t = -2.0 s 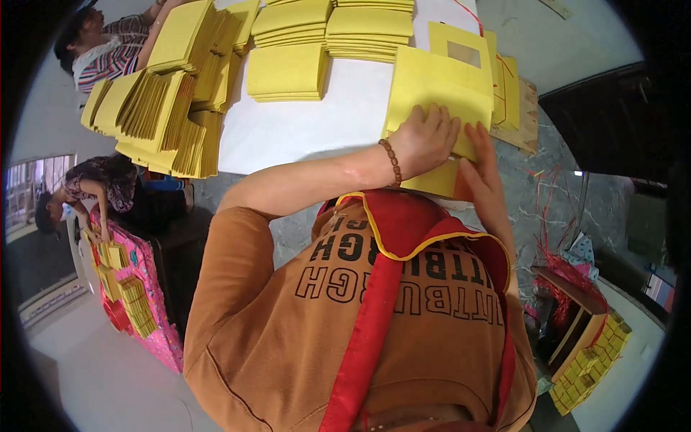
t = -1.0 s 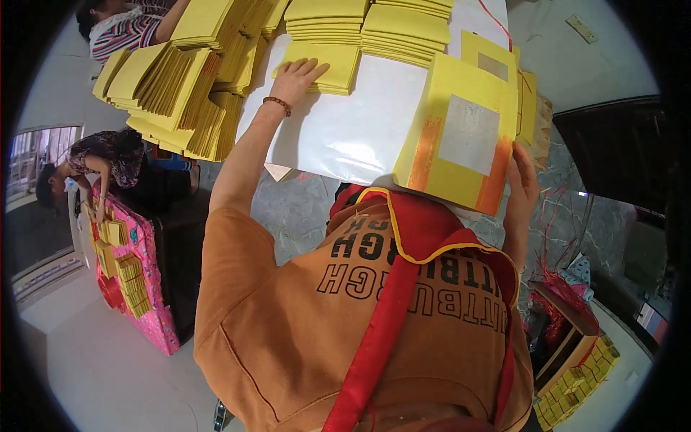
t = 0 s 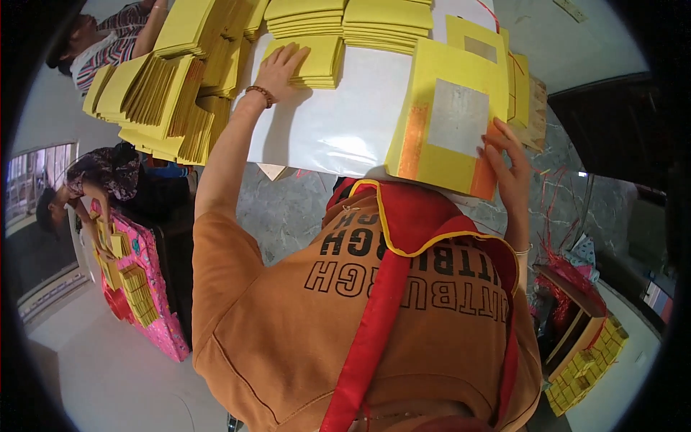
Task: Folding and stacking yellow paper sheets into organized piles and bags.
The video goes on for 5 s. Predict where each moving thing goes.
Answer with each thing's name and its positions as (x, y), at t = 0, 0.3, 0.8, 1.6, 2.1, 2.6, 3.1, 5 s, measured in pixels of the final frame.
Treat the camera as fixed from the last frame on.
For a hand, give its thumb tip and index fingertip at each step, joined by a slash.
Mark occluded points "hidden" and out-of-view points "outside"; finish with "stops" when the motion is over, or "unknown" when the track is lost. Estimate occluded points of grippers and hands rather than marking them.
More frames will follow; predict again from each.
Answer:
left hand: (293, 82)/(306, 49) (380, 118)/(401, 90) (433, 169)/(436, 164) (423, 161)/(432, 162) (434, 181)/(455, 167) (434, 164)/(449, 157) (408, 130)/(430, 120) (445, 179)/(466, 135)
right hand: (490, 149)/(487, 136) (487, 142)/(482, 133) (504, 141)/(482, 136) (508, 154)/(480, 137) (511, 152)/(482, 136) (475, 169)/(480, 136) (485, 152)/(487, 134) (484, 141)/(488, 126)

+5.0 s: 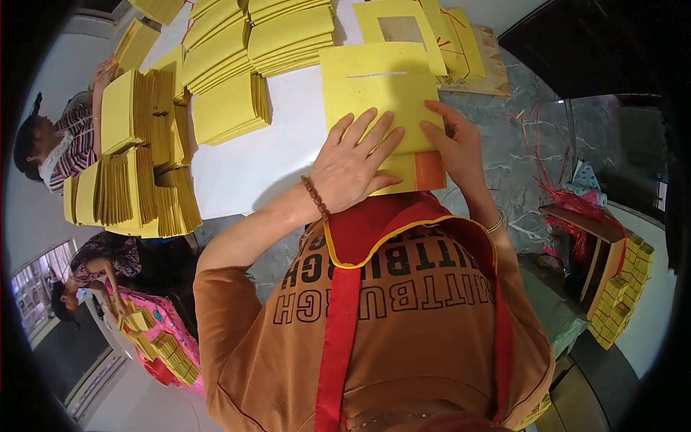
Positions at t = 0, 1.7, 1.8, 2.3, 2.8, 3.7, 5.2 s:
yellow joss paper sheets: (382, 113) (232, 101) (236, 101) (233, 101) (226, 102) stops
yellow joss paper sheets: hidden (384, 110) (384, 110) (384, 110) (382, 110) (381, 103) (385, 133)
left hand: (394, 181)/(399, 130) (222, 119)/(230, 97) (227, 125)/(237, 101) (230, 133)/(232, 97) (380, 192)/(398, 160) (382, 167)/(381, 163) (345, 166)/(339, 156)
right hand: (425, 126)/(426, 107) (457, 131)/(452, 114) (457, 130)/(452, 114) (440, 136)/(436, 126) (437, 137)/(432, 126) (434, 136)/(429, 126) (423, 169)/(418, 151)

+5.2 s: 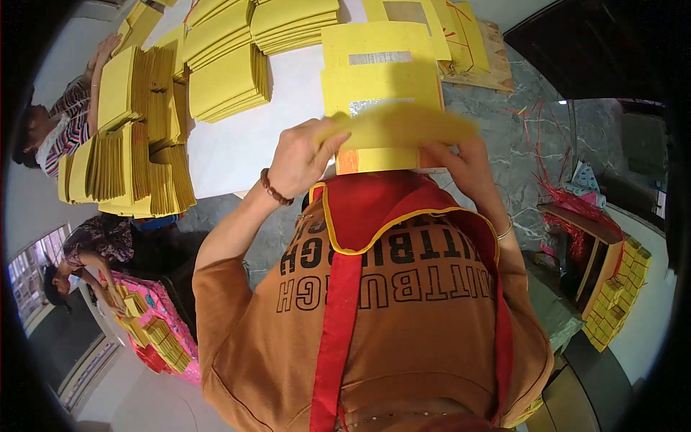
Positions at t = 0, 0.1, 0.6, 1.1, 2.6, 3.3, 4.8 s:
yellow joss paper sheets: (387, 110) (387, 104) (383, 105) (382, 104) (386, 102) (223, 71) (223, 74)
left hand: (344, 141)/(338, 132) (343, 128)/(337, 125) (343, 118)/(324, 77) (330, 102)/(303, 53) (377, 144)/(395, 112) (211, 95)/(222, 68) (377, 168)/(389, 148)
right hand: (426, 147)/(420, 129) (428, 127)/(428, 108) (424, 125)/(426, 106) (425, 120)/(426, 102) (427, 130)/(443, 97) (451, 116)/(453, 95) (428, 119)/(430, 111)

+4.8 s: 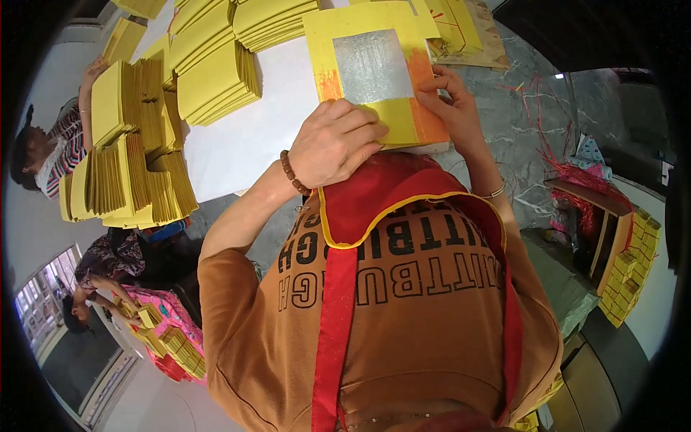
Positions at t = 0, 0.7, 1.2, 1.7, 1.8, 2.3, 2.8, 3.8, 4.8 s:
yellow joss paper sheets: (373, 73) (370, 66) (371, 66) (371, 65) (371, 66) (373, 68) (384, 100) (367, 86) (368, 86)
left hand: (374, 150)/(383, 128) (365, 125)/(364, 123) (373, 143)/(393, 127) (375, 144)/(387, 128) (372, 140)/(388, 130) (344, 135)/(343, 94) (329, 134)/(346, 117) (328, 96)/(323, 85) (382, 139)/(388, 96)
right hand: (421, 95)/(422, 88) (432, 96)/(425, 84) (425, 117)/(422, 89) (438, 104)/(424, 90) (440, 105)/(425, 89) (421, 110)/(425, 96) (423, 137)/(419, 112) (414, 94)/(412, 75) (418, 108)/(417, 92)

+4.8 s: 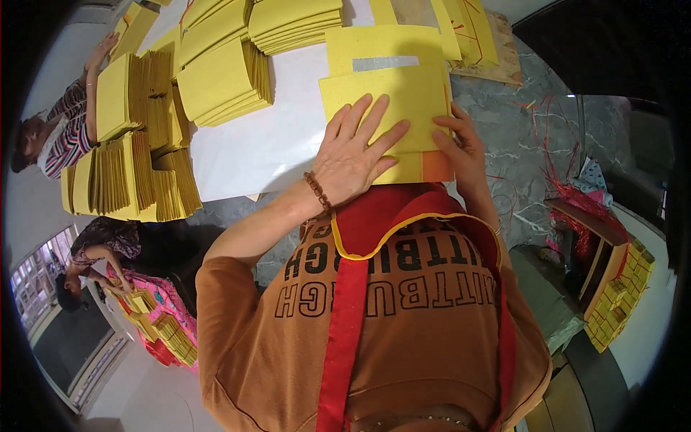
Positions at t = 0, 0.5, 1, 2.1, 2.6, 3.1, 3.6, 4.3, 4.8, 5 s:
yellow joss paper sheets: (387, 111) (388, 102) (216, 64) (227, 74) (218, 77) stops
yellow joss paper sheets: hidden hidden (393, 95) (393, 95) (393, 95) (390, 92) (389, 89) (390, 84) (393, 123) (403, 109)
left hand: (394, 165)/(405, 124) (387, 128)/(401, 97) (203, 92)/(208, 65) (219, 109)/(225, 72) (384, 187)/(398, 147) (379, 165)/(382, 156) (372, 146)/(373, 140) (337, 125)/(357, 99) (345, 162)/(355, 150) (349, 141)/(351, 133)
right hand: (433, 137)/(434, 120) (451, 126)/(443, 109) (454, 125)/(451, 102) (454, 119)/(452, 103) (445, 117)/(445, 103) (453, 110)/(439, 103) (456, 125)/(443, 107) (432, 125)/(433, 105) (440, 172)/(438, 155) (443, 142)/(449, 119)

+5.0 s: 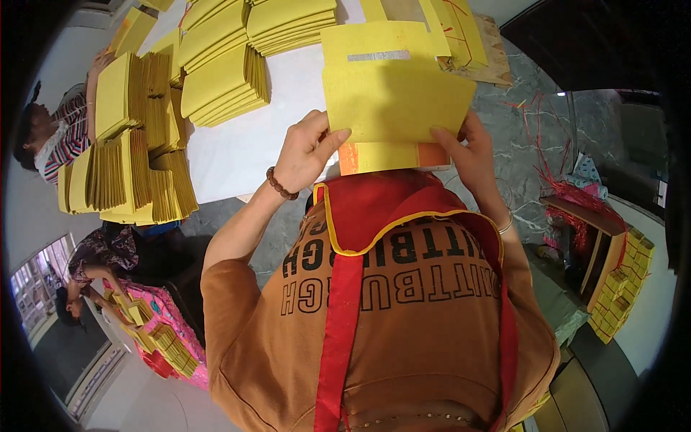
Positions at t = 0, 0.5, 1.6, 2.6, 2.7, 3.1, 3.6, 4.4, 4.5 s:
yellow joss paper sheets: (395, 102) (390, 99) (388, 97) (393, 103) (393, 102) (390, 93) (262, 60) (226, 76) (224, 76)
left hand: (345, 133)/(346, 125) (345, 119)/(328, 76) (400, 156)/(410, 107) (390, 147)/(418, 128) (387, 144)/(416, 125) (404, 125)/(412, 97) (232, 85)/(244, 57) (234, 101)/(221, 75) (235, 101)/(220, 75)
right hand: (436, 130)/(440, 108) (432, 111)/(438, 96) (429, 106)/(436, 102) (428, 132)/(430, 117) (429, 132)/(430, 117) (434, 117)/(433, 104) (469, 95)/(458, 84) (459, 103)/(452, 93) (456, 103)/(449, 93)

